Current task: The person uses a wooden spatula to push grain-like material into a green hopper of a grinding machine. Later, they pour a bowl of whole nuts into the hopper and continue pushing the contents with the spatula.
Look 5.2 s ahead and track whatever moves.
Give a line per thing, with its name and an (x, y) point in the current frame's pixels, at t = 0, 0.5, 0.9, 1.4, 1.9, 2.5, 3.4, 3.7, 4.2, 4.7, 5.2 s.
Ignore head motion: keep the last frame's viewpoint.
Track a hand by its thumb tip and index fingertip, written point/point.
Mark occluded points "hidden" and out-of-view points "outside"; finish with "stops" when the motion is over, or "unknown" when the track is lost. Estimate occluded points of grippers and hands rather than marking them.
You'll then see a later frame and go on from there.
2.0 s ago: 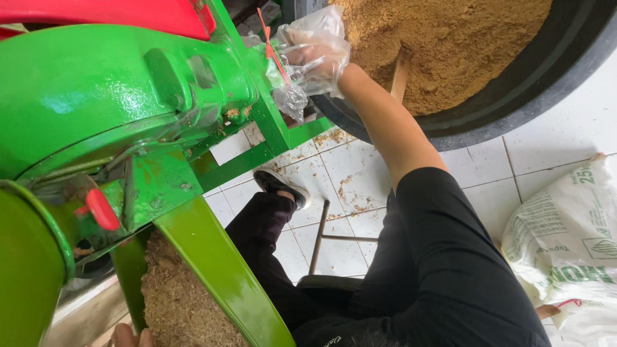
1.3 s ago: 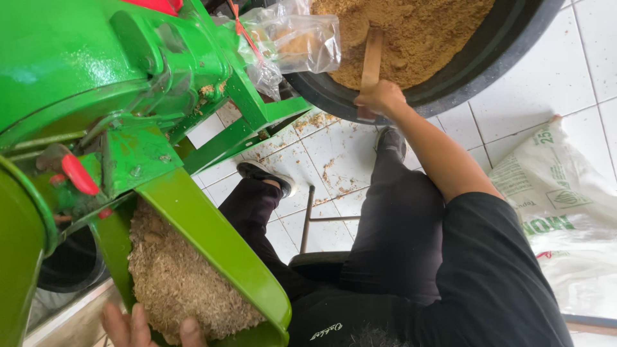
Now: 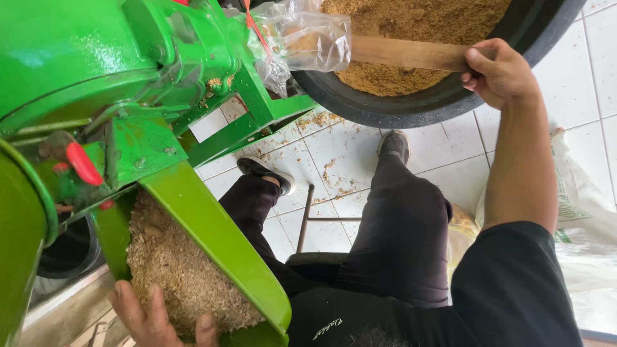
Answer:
flat wooden spatula: (395, 52) (311, 25) (303, 26) (294, 26) (299, 26) (405, 23) (439, 127) (392, 299) outside outside outside
left hand: (202, 310)/(154, 285) (184, 317)/(151, 296) (208, 307)/(168, 284) (199, 304)/(155, 283) (202, 306)/(156, 287) (206, 312)/(157, 288) outside/(139, 318) (133, 288)/(122, 267) (145, 253)/(133, 235) (131, 276)/(148, 243) (127, 272)/(150, 241)
right hand: (470, 48)/(474, 46) (329, 9)/(325, 14) (252, 30)/(241, 20) (320, 10)/(319, 12) (311, 5)/(309, 18) (468, 10)/(473, 8) (468, 143)/(472, 120) outside outside outside outside

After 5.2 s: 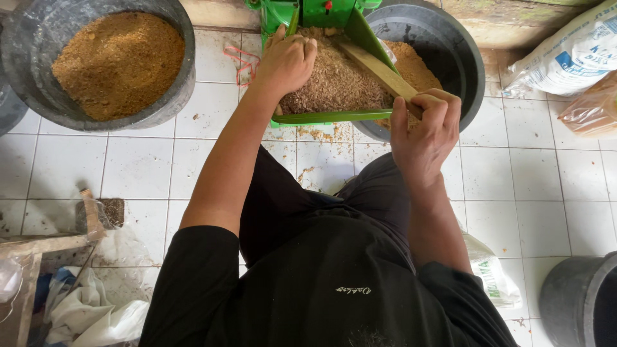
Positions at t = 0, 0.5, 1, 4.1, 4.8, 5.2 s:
flat wooden spatula: (383, 74) (371, 63) (356, 64) hidden (330, 99) (330, 99)
beige cloth rag: hidden hidden hidden hidden (102, 183) (115, 181)
left hand: (312, 41)/(305, 50) (311, 41)/(305, 48) (310, 44)/(305, 47) outside (117, 233)/(87, 228) (67, 193)/(72, 181)
right hand: (396, 92)/(412, 97) (389, 90)/(406, 93) (368, 101)/(373, 94) (156, 154)/(137, 139) (99, 180)/(101, 171) (144, 201)/(118, 185)

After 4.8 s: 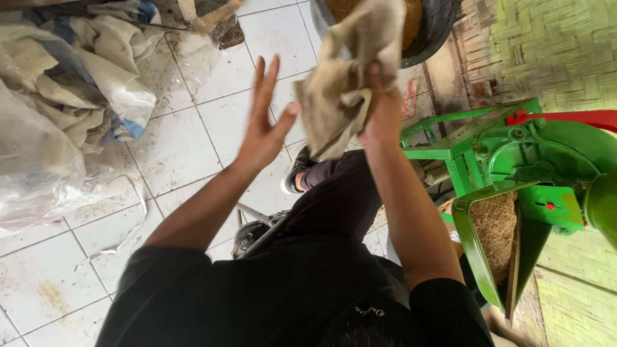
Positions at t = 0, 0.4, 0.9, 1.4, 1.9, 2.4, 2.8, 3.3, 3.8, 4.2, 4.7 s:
beige cloth rag: (347, 77) (351, 88) (362, 121) (348, 44) (309, 52) outside (359, 13) (293, 47) (149, 106) (46, 147) hidden
left hand: (316, 116)/(307, 83) (343, 59)/(347, 53) (361, 122)/(373, 106) (256, 58)/(316, 54) (264, 57)/(282, 33) (358, 27)/(352, 8) (336, 26)/(372, 41) (323, 97)/(331, 89) (22, 78)/(36, 82) (68, 147)/(60, 161) (322, 87)/(317, 84)
right hand: (356, 79)/(354, 69) (327, 112)/(338, 84) (326, 115)/(321, 76) (358, 82)/(374, 48) (338, 102)/(351, 70) (348, 94)/(352, 62) (388, 71)/(355, 58) (400, 104)/(361, 51) (364, 159)/(365, 141) (434, 196)/(446, 184) (492, 321)/(533, 329)

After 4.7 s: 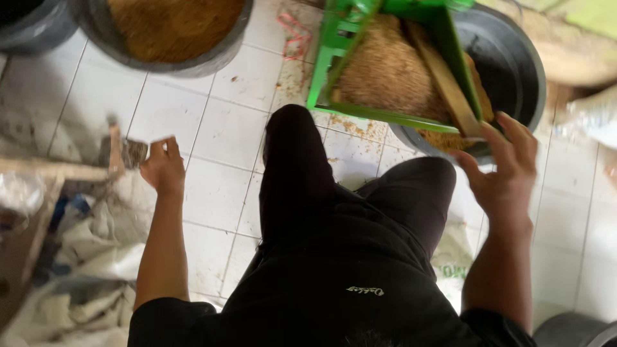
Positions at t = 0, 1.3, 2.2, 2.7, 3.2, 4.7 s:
flat wooden spatula: (443, 79) (490, 99) (472, 83) (471, 79) (462, 73) (440, 71)
left hand: (172, 138)/(170, 139) (406, 22)/(418, 23) (383, 23)/(379, 22) (382, 23)/(380, 15) (385, 24)/(384, 20) (388, 35)/(390, 20)
right hand: (456, 154)/(484, 128) (542, 139)/(561, 133) (521, 117)/(530, 107) (518, 112)/(529, 104) (497, 115)/(511, 112) (464, 121)/(474, 111)

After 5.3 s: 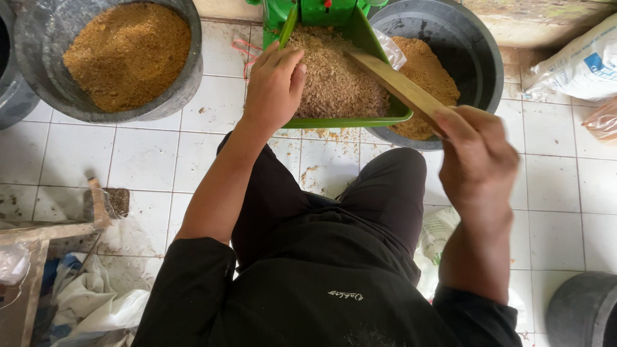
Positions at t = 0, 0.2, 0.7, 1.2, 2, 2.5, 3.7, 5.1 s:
flat wooden spatula: (403, 89) (397, 93) (407, 94) (424, 89) (378, 67) (398, 81) (393, 92) (374, 69)
left hand: (301, 65)/(300, 50) (300, 68)/(298, 56) (295, 29)/(295, 14) (317, 34)/(320, 35) (306, 31)/(304, 19) (315, 31)/(315, 41) (313, 37)/(328, 31) (305, 36)/(301, 47)
right hand: (433, 121)/(437, 107) (431, 126)/(439, 123) (457, 132)/(466, 133) (471, 126)/(485, 126) (402, 120)/(401, 110) (427, 128)/(427, 121) (394, 151)/(428, 134) (382, 110)/(399, 100)

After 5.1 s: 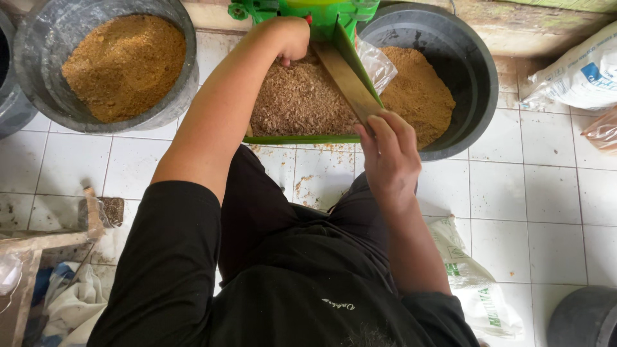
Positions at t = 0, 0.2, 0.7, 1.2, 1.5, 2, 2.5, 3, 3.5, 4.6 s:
flat wooden spatula: (349, 87) (374, 102) (349, 89) (347, 88) (348, 87) (361, 96) (357, 91) (337, 86) (362, 112) (340, 103)
left hand: (292, 50)/(288, 61) (301, 51)/(306, 48) (293, 47)/(300, 44) (296, 50)/(295, 50) (293, 48)/(297, 51) (295, 48)/(303, 43) (283, 29)/(286, 34) (280, 83)/(280, 66) (271, 84)/(268, 66) (272, 80)/(267, 63)
right hand: (359, 127)/(375, 118) (395, 143)/(416, 138) (367, 135)/(385, 128) (366, 134)/(382, 128) (369, 129)/(385, 124) (374, 135)/(391, 134) (368, 124)/(383, 119) (365, 130)/(375, 125) (393, 153)/(405, 151) (354, 138)/(364, 135)

